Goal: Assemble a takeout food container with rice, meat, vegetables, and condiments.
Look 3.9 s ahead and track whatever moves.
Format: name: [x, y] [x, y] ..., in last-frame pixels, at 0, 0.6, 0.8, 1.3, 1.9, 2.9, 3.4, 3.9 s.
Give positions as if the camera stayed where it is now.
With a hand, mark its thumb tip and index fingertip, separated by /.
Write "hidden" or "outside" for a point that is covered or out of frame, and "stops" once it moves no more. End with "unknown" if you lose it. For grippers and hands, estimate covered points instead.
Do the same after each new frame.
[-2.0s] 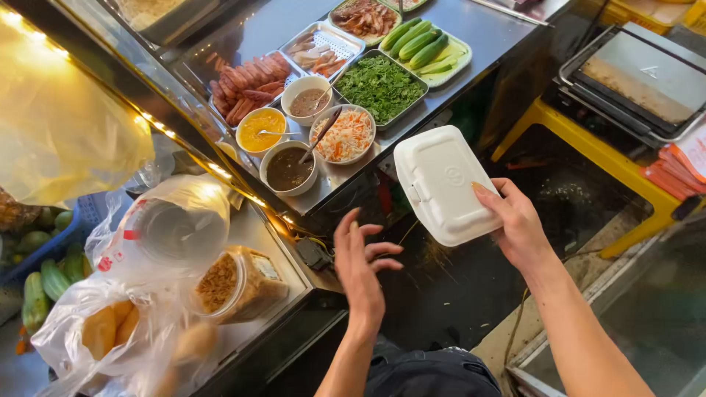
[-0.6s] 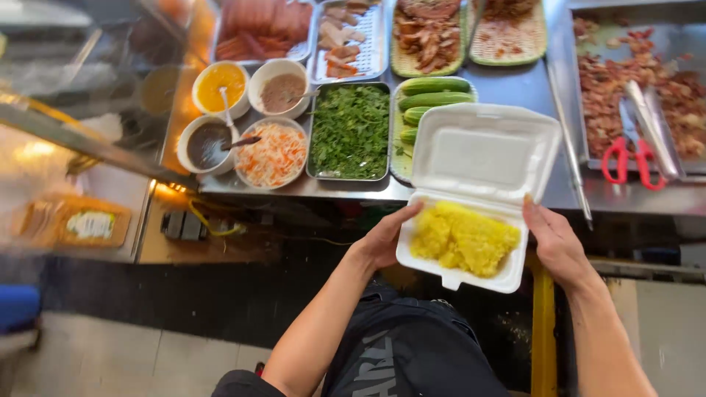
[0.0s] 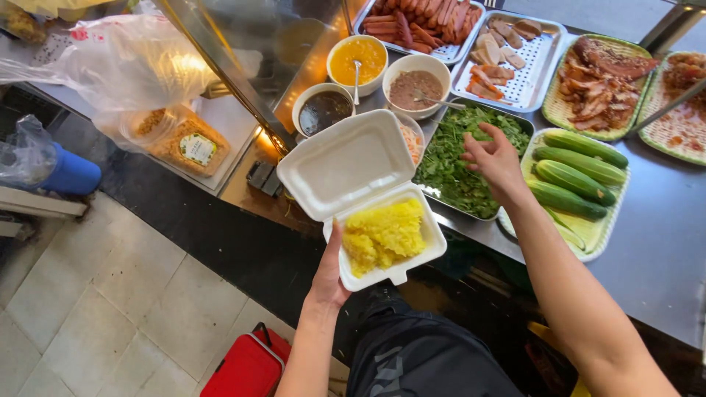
white foam takeout box with yellow rice: [362, 201] [336, 133] [342, 124] [346, 101] [366, 59] [350, 66] [351, 69] [341, 82]
metal pâté spoon: [438, 101] [424, 69] [427, 80] [446, 98] [407, 105] [443, 96] [458, 76] [479, 84]
left hand: [338, 227]/[368, 213] [306, 148]/[341, 144] [311, 140]/[345, 135] [320, 120]/[351, 114] [343, 93]/[369, 80] [324, 103]/[355, 92] [322, 106]/[354, 92] [312, 114]/[347, 103]
right hand: [467, 137]/[475, 126] [432, 77]/[434, 74] [426, 87]/[426, 85] [473, 96]/[463, 99] [425, 146]/[420, 130] [456, 79]/[450, 87] [491, 61]/[481, 61] [492, 85]/[485, 82]

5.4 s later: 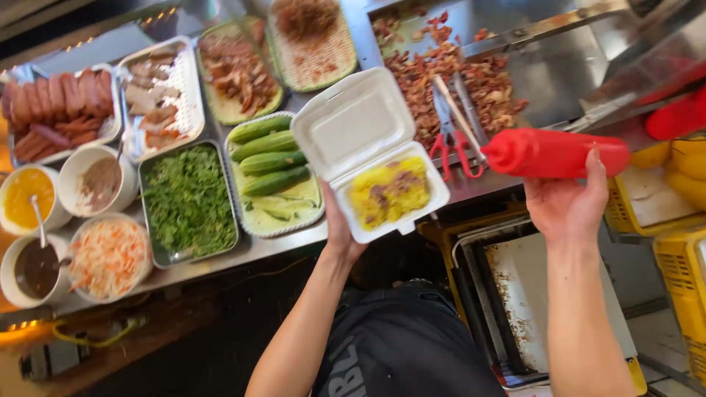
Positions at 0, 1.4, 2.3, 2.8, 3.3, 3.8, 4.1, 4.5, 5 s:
white foam takeout box with yellow rice: [370, 157] [353, 176] [406, 145] [359, 163] [360, 167] [334, 169] stops
red squeeze bottle: [555, 154] [409, 231] [611, 155] [645, 121] hidden hidden hidden hidden [476, 173]
red-handled scissors: [450, 138] [450, 138] [450, 138] [450, 138] [450, 138] [435, 165] [430, 173] [401, 243] [365, 254]
cucumber strip: hidden hidden hidden hidden [264, 210] [264, 210] [276, 207] [260, 182] [316, 195]
left hand: [322, 180]/[361, 160] [298, 195]/[344, 183] [353, 162]/[396, 153] [318, 179]/[355, 164] [318, 185]/[332, 211] [246, 228]/[244, 217] [259, 219]/[258, 217] [231, 189]/[233, 175] [292, 193]/[303, 186]
right hand: [601, 150]/[567, 136] [446, 218]/[454, 194] [650, 151]/[587, 161] [598, 139]/[570, 141] [435, 181]/[448, 152] [418, 193]/[442, 181] [409, 201]/[428, 193] [385, 245]/[381, 237] [368, 269]/[350, 264]

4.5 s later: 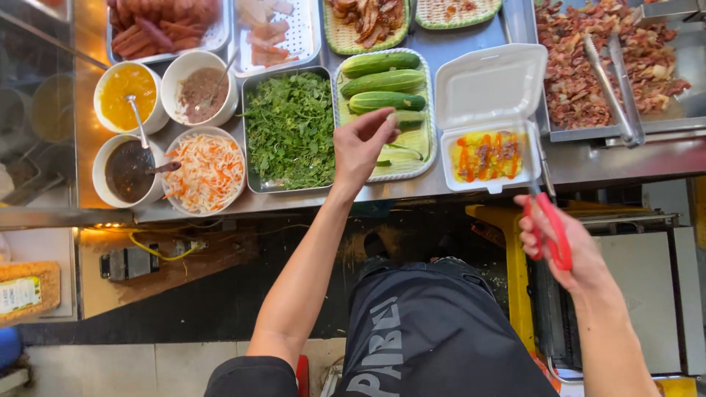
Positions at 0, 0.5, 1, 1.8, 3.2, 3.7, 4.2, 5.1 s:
white foam takeout box with yellow rice: [490, 121] [490, 121] [490, 121] [490, 121] [361, 151] [141, 284] [85, 292] [102, 240]
red-handled scissors: [544, 212] [508, 217] [518, 210] [558, 203] [474, 155] stops
metal tongs: [613, 88] [613, 88] [613, 88] [613, 88] [594, 95] [422, 103] [223, 186] [226, 195]
cucumber strip: [393, 125] [445, 148] [479, 156] [493, 151] [386, 174] [193, 279] [136, 285] hidden
pinch of shredded pickled carrot and radish: hidden hidden hidden hidden hidden hidden [162, 210] [101, 269]
left hand: [392, 124]/[392, 110] [442, 140]/[448, 134] [463, 161]/[463, 155] [453, 167]/[443, 164] [332, 197]/[360, 171] [156, 332]/[180, 281] [103, 335]/[126, 290] [112, 290]/[139, 247]
right hand: [540, 210]/[525, 202] [522, 231]/[491, 223] [528, 220]/[502, 221] [553, 212]/[533, 204] [601, 124]/[629, 126] [429, 142]/[434, 114] [212, 218]/[208, 198] [179, 246]/[159, 216]

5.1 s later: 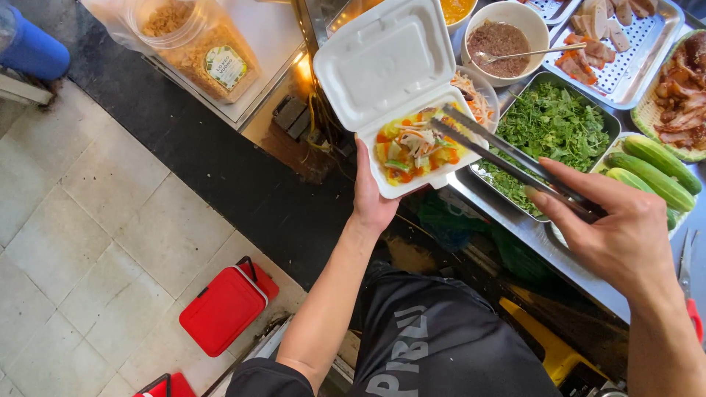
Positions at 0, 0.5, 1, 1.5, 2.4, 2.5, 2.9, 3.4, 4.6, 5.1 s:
white foam takeout box with yellow rice: [399, 101] [426, 95] [466, 67] [519, 36] outside outside [481, 5] [498, 4] [466, 11] [536, 40]
metal tongs: [518, 165] [536, 171] outside [689, 18] [667, 38] [668, 30] [656, 11] [662, 18] outside outside
pinch of shredded pickled carrot and radish: [419, 137] [446, 132] [470, 110] [505, 88] [539, 35] [526, 40] [501, 54] [515, 47] [476, 65] [533, 97]
pale pork roll slice: hidden hidden [615, 3] [615, 3] [505, 56] [481, 70] [467, 78] [496, 66] [442, 98] [485, 126]
left hand: [356, 143]/[388, 126] [375, 131]/[415, 118] [417, 105]/[451, 92] [465, 78]/[492, 66] [463, 37]/[494, 30] [452, 39]/[484, 33] [436, 49]/[463, 39] [446, 47]/[476, 43] [417, 48]/[448, 42] [477, 58]/[503, 60]
right hand: [535, 197]/[548, 159] [542, 214]/[554, 181] [687, 149]/outside [664, 49]/[682, 31] [650, 99]/[642, 78] [650, 93]/[645, 68] [640, 76]/[642, 46] [633, 92]/[638, 63] [617, 1]/outside [702, 63]/outside

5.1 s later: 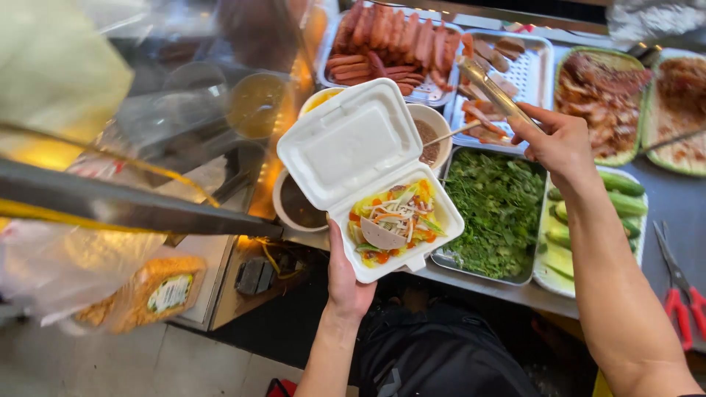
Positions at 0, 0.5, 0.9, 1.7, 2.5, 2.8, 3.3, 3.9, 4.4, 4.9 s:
white foam takeout box with yellow rice: [370, 182] [425, 196] [355, 216] [335, 180] [345, 172] [421, 175] outside outside outside outside
metal tongs: [499, 97] [575, 156] [471, 113] [455, 55] [448, 67] [540, 104] outside outside outside outside
pinch of shredded pickled carrot and radish: [398, 214] [425, 231] [377, 243] [363, 215] [371, 207] [424, 212] [669, 281] [684, 242] hidden hidden
pale pork roll slice: [382, 235] [408, 254] [362, 268] [348, 240] [352, 230] [406, 233] [651, 287] [680, 249] outside outside
red sausage strips: hidden hidden hidden [421, 42] [421, 48] [485, 78] outside outside outside outside
left hand: [328, 222]/[357, 197] [367, 236]/[393, 211] [316, 261]/[336, 228] [297, 227]/[327, 201] [303, 217]/[334, 195] [356, 210]/[383, 192] [612, 244]/[632, 248] [667, 216]/[627, 215] [695, 225]/[682, 222] [692, 237]/[684, 225]
right hand: [513, 122]/[517, 106] [581, 182]/[584, 163] [481, 120]/[480, 102] [459, 70]/[466, 57] [461, 86]/[459, 75] [560, 134]/[553, 120] outside outside outside outside

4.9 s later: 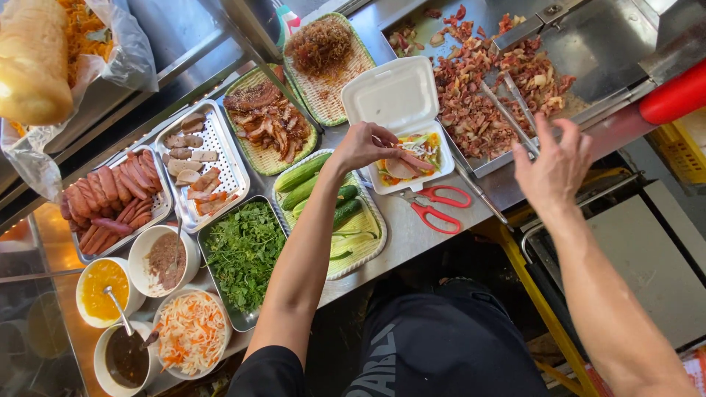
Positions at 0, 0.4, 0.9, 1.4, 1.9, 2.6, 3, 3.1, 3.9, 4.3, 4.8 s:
white foam takeout box with yellow rice: [398, 126] [398, 126] [398, 126] [398, 126] [398, 126] [392, 128] [376, 126] [364, 135] [197, 252] [146, 285] [141, 266]
red-handled scissors: [427, 203] [416, 205] [452, 235] [448, 213] [428, 205] [465, 147] [465, 141] [461, 142] [396, 186] stops
metal tongs: [512, 112] [512, 112] [512, 112] [512, 112] [512, 112] [512, 112] [512, 112] [512, 112] [502, 112] [325, 163] [282, 155]
pale pork roll slice: [399, 169] [399, 169] [399, 169] [399, 169] [399, 169] [395, 177] [391, 189] [382, 201] [266, 291] [222, 311] [211, 291]
red sausage strips: [409, 159] [392, 151] [401, 145] [410, 150] [407, 151] [408, 152] [398, 154] [389, 163] [246, 249] [209, 269] [199, 253]
left hand: [398, 153]/[394, 144] [379, 140]/[377, 139] [379, 144]/[385, 143] [384, 150]/[389, 149] [391, 154]/[390, 149] [366, 147]/[373, 158] [341, 166]/[365, 161] [335, 186]/[358, 178] [206, 303]/[234, 258] [171, 315]/[192, 278] [166, 292]/[188, 256]
right hand: [516, 146]/[541, 117] [442, 227]/[423, 195] [461, 241]/[439, 246] [453, 214]/[435, 225] [430, 210]/[416, 219] [443, 156]/[454, 150] [456, 156]/[457, 134] [453, 157]/[449, 135] [520, 144]/[538, 136] [341, 185]/[340, 162] [295, 169]/[290, 148]

